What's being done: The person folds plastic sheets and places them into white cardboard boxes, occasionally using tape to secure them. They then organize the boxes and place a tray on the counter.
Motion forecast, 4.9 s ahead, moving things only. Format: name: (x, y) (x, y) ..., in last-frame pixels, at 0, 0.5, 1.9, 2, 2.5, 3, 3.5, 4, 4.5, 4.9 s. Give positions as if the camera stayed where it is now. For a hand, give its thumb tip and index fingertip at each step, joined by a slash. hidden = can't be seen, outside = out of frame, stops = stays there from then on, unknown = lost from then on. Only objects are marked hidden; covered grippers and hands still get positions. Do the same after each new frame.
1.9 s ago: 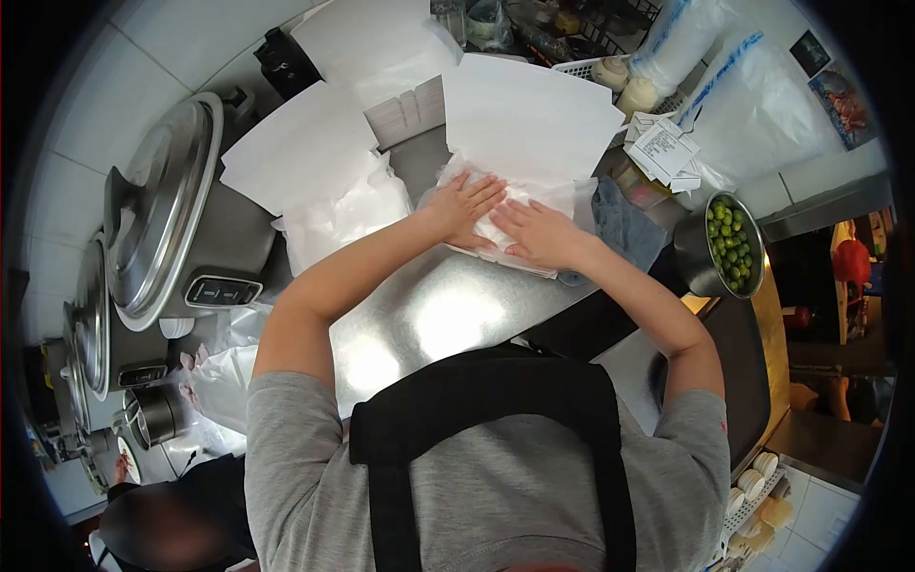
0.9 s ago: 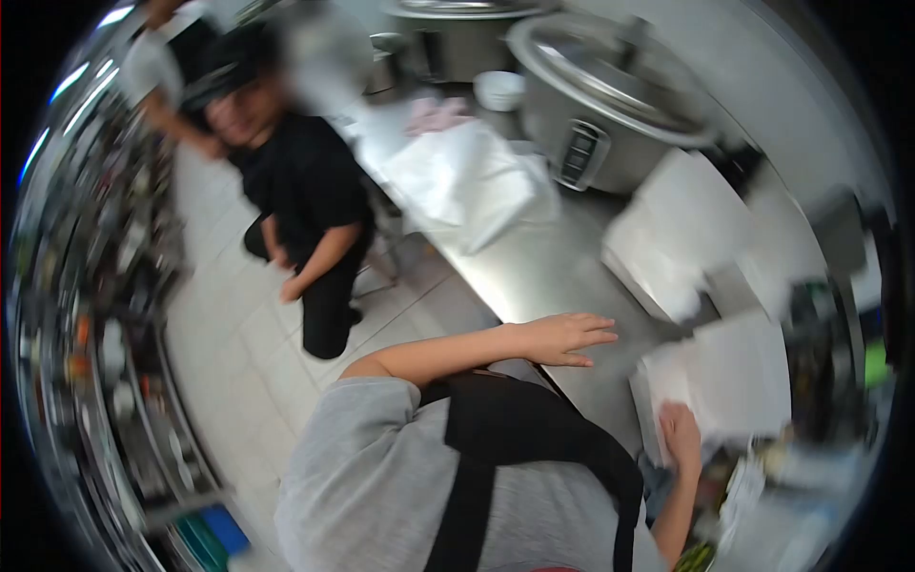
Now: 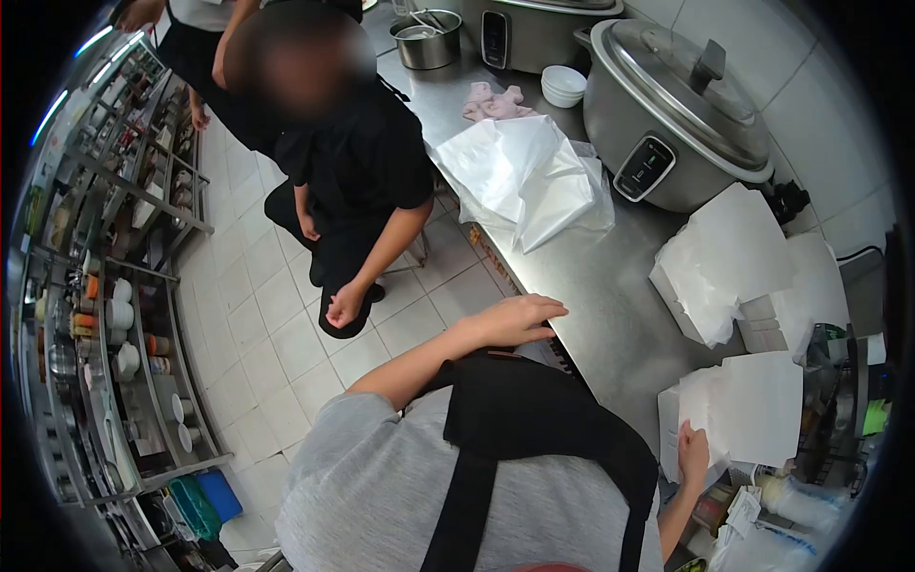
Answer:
white cardboard box with plastic liner: (725, 416) (725, 416) (748, 435) (749, 430) (721, 421) (721, 421) (721, 421) (721, 421) (719, 416) (762, 419)
left hand: (552, 331)/(566, 307) (565, 330)/(581, 310) (585, 309)/(589, 302) (586, 308)/(589, 302) (589, 309)/(591, 302) (588, 306)/(588, 299) (588, 309)/(588, 300) (590, 313)/(592, 304) (659, 342)/(677, 331) (672, 342)/(699, 320)
right hand: (685, 427)/(689, 429) (687, 419)/(687, 425) (820, 448)/(825, 444) (818, 447)/(819, 449) (815, 368)/(815, 365) (737, 305)/(741, 307) (735, 281)/(739, 279) (712, 293)/(722, 288) (780, 437)/(796, 431) (837, 450)/(843, 446)

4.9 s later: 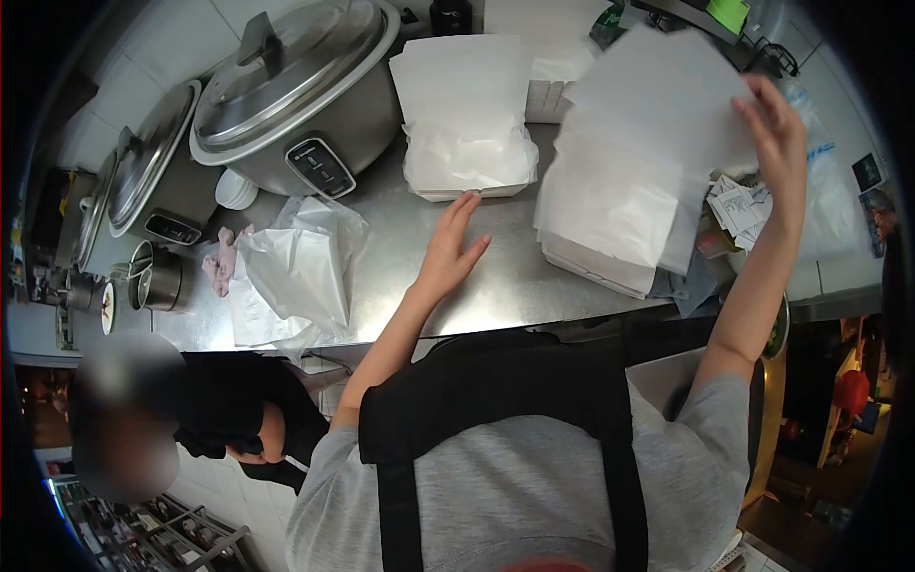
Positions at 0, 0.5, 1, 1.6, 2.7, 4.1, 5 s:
white cardboard box with plastic liner: (640, 160) (438, 100) (469, 118) (468, 84) (450, 117) (447, 158) (471, 109)
left hand: (489, 235)/(482, 192) (390, 181)/(357, 159) (426, 189)/(414, 175) (417, 172)/(403, 155) (417, 208)/(390, 184) (311, 204)/(320, 197) (215, 328)/(224, 310)
right hand: (736, 90)/(736, 79) (495, 9)/outside (482, 29)/(473, 26) outside (460, 8)/(451, 5) outside (468, 18)/(464, 14)

